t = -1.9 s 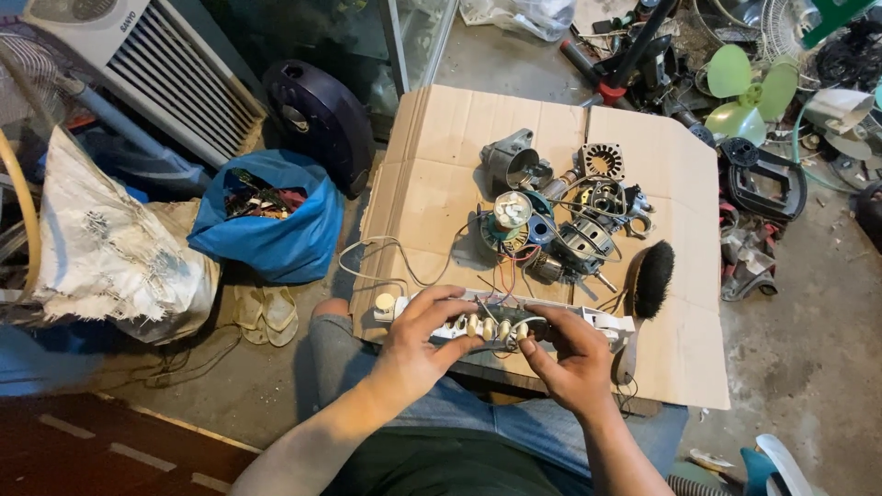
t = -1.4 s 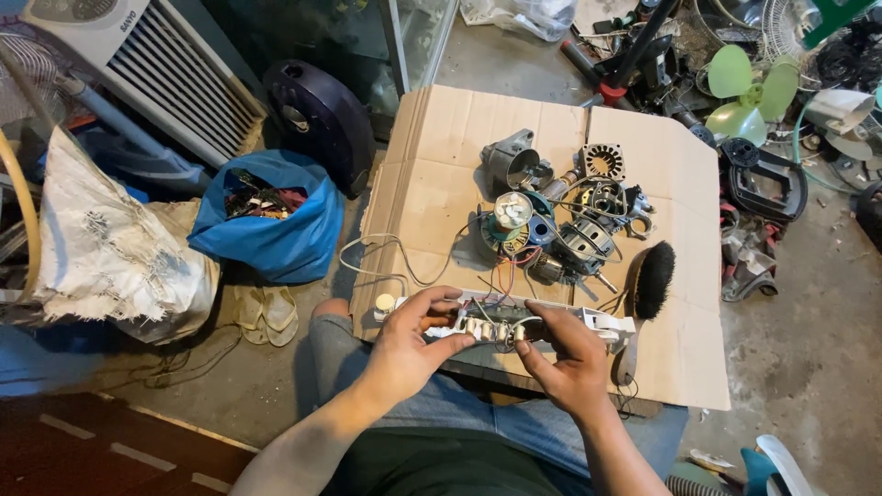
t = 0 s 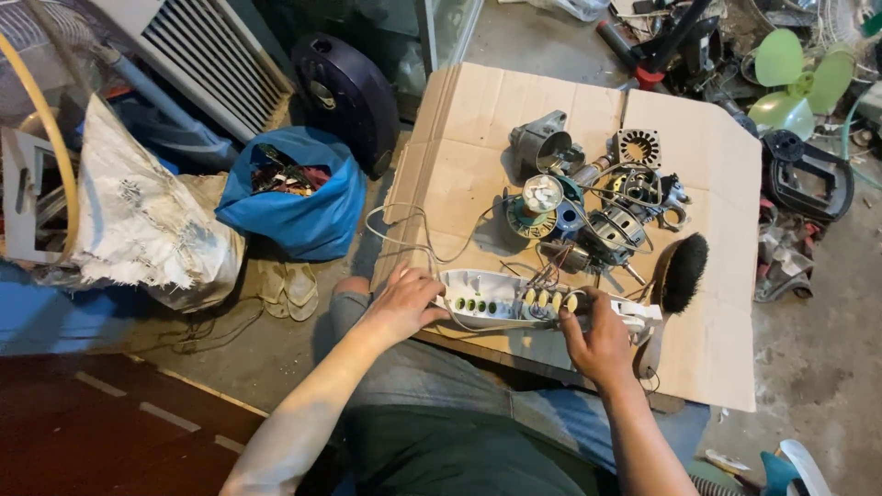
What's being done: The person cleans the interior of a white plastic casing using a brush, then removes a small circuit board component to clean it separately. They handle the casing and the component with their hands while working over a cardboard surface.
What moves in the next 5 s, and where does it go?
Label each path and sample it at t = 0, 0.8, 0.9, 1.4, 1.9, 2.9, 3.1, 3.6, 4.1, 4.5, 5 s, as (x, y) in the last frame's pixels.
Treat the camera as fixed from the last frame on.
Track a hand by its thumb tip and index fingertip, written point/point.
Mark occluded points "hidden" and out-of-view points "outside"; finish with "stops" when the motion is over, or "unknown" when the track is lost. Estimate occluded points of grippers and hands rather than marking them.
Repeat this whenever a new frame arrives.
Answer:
push-button switch board with wires: (551, 298) (564, 278) (563, 276) (559, 269) (559, 269) (547, 285) (528, 289) (499, 303) (506, 305) stops
left hand: (452, 316)/(441, 291) (458, 279)/(445, 278) (459, 277)/(445, 278) (459, 274)/(446, 277) (459, 273)/(447, 276) (459, 312)/(440, 306) (455, 322)/(438, 314) (466, 325)/(466, 298) (481, 309)/(482, 285) (482, 302)/(481, 276) (486, 303)/(490, 275)
right hand: (563, 313)/(582, 293) (580, 290)/(593, 276) (580, 288)/(592, 273) (575, 282)/(590, 265) (574, 282)/(589, 266) (551, 299)/(575, 277) (538, 301)/(562, 276) (530, 309)/(546, 280) (528, 319)/(537, 309) (526, 327)/(532, 294) (523, 315)/(535, 286)

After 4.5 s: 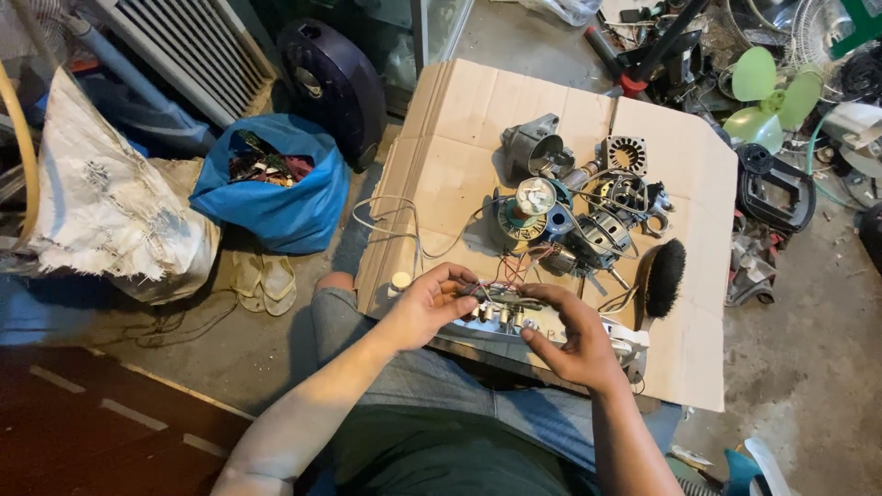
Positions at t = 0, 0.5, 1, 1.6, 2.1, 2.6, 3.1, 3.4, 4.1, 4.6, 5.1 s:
white plastic fan casing with green panel: (517, 322) (517, 322) (517, 322) (517, 322) (517, 322) (517, 322) (517, 322) (517, 322) (490, 322) (495, 323) (506, 315)
push-button switch board with wires: (502, 302) (504, 302) (501, 303) (499, 303) (497, 301) (496, 301) (497, 295) (483, 289) (511, 279) (504, 279) (515, 281)
left hand: (474, 303)/(473, 277) (479, 305)/(482, 276) (476, 300)/(482, 274) (481, 325)/(477, 282) (481, 316)/(479, 280) (479, 314)/(474, 279) (466, 302)/(474, 278) (470, 314)/(460, 266) (460, 285)/(451, 284) (464, 282)/(451, 288) (471, 302)/(457, 292)
right hand: (519, 330)/(526, 297) (516, 318)/(530, 289) (515, 318)/(532, 302) (517, 322)/(534, 297) (512, 324)/(532, 292) (516, 321)/(532, 294) (519, 311)/(529, 297) (514, 296)/(522, 283) (531, 290)/(533, 274) (521, 283)/(521, 268) (545, 287)/(542, 270)

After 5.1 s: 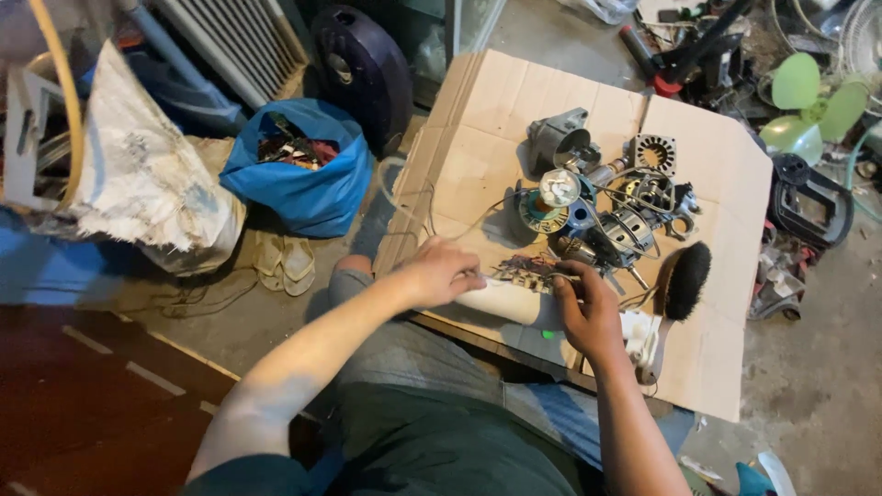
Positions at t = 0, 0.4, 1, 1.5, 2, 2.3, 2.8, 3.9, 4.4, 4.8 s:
push-button switch board with wires: (532, 271) (521, 285) (538, 288) (504, 286) (491, 268) (485, 256) (497, 274) (510, 263) (517, 268) (519, 265)
left hand: (486, 289)/(473, 279) (465, 310)/(454, 302) (453, 256)/(446, 255) (492, 300)/(486, 267) (479, 275)/(472, 256) (478, 258)/(470, 248) (479, 277)/(482, 263) (505, 272)/(488, 259) (501, 271)/(493, 251) (505, 277)/(493, 261)
right hand: (562, 279)/(560, 262) (539, 293)/(540, 281) (561, 288)/(560, 277) (521, 308)/(529, 294) (527, 302)/(528, 295) (507, 308)/(503, 302) (544, 322)/(552, 305) (522, 302)/(518, 294) (535, 294)/(527, 291) (530, 309)/(543, 268)

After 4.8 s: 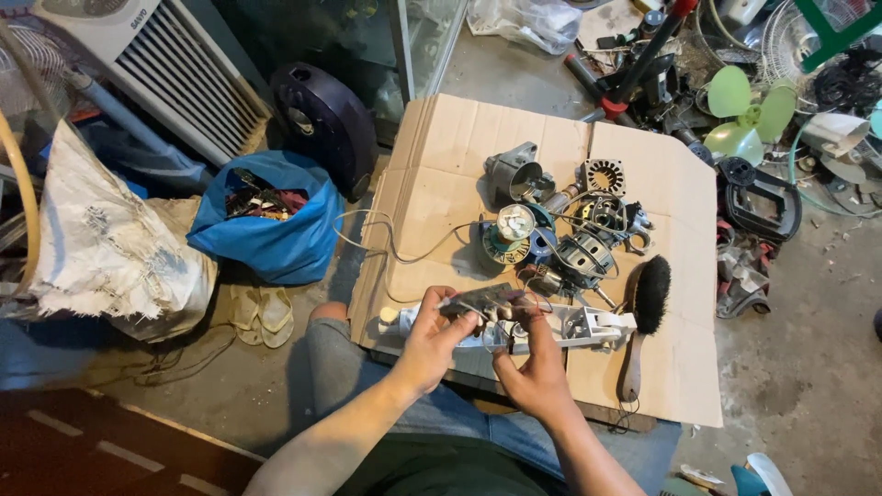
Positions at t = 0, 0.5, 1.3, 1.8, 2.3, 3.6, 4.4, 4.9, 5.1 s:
push-button switch board with wires: (485, 303) (487, 307) (466, 307) (442, 305) (463, 324) (441, 284) (397, 297) (381, 302) (372, 300)
grey power cord: (401, 258) (401, 258) (401, 258) (401, 258) (401, 258) (401, 258) (451, 266) (455, 248) (465, 229)
left hand: (473, 316)/(460, 302) (475, 323)/(464, 308) (450, 305)/(452, 291) (447, 306)/(449, 284) (468, 323)/(470, 309) (444, 278)/(452, 261) (391, 274)/(407, 271) (369, 278)/(387, 273) (359, 273)/(377, 266)
right hand: (500, 346)/(508, 304) (498, 331)/(494, 317) (526, 329)/(534, 332) (559, 311)/(562, 310) (490, 375)/(521, 285) (499, 327)/(502, 283) (569, 265)/(566, 250) (573, 219)/(574, 213) (590, 185)/(597, 174)

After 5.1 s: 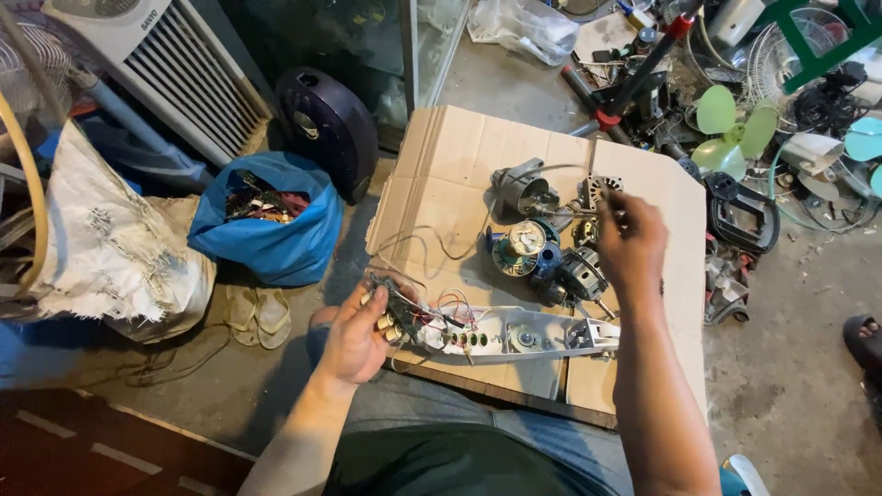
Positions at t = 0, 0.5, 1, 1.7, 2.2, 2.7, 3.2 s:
push-button switch board with wires: (395, 311) (378, 295) (379, 297) (389, 282) (427, 293) (440, 312) (451, 335)
grey power cord: (475, 241) (488, 208) (475, 190) (477, 230) (526, 182) stops
left hand: (385, 286)/(399, 279) (361, 274)/(379, 264) (356, 279)/(373, 270) (372, 269)/(381, 259) (418, 285)/(412, 281) (433, 315)/(427, 305) (445, 347)/(451, 322)
right hand: (600, 206)/(607, 196) (636, 149)/(639, 145) (626, 148)/(634, 136) (616, 201)/(661, 169) (534, 363)/(534, 349) (541, 360)/(540, 356) (544, 370)/(544, 366)

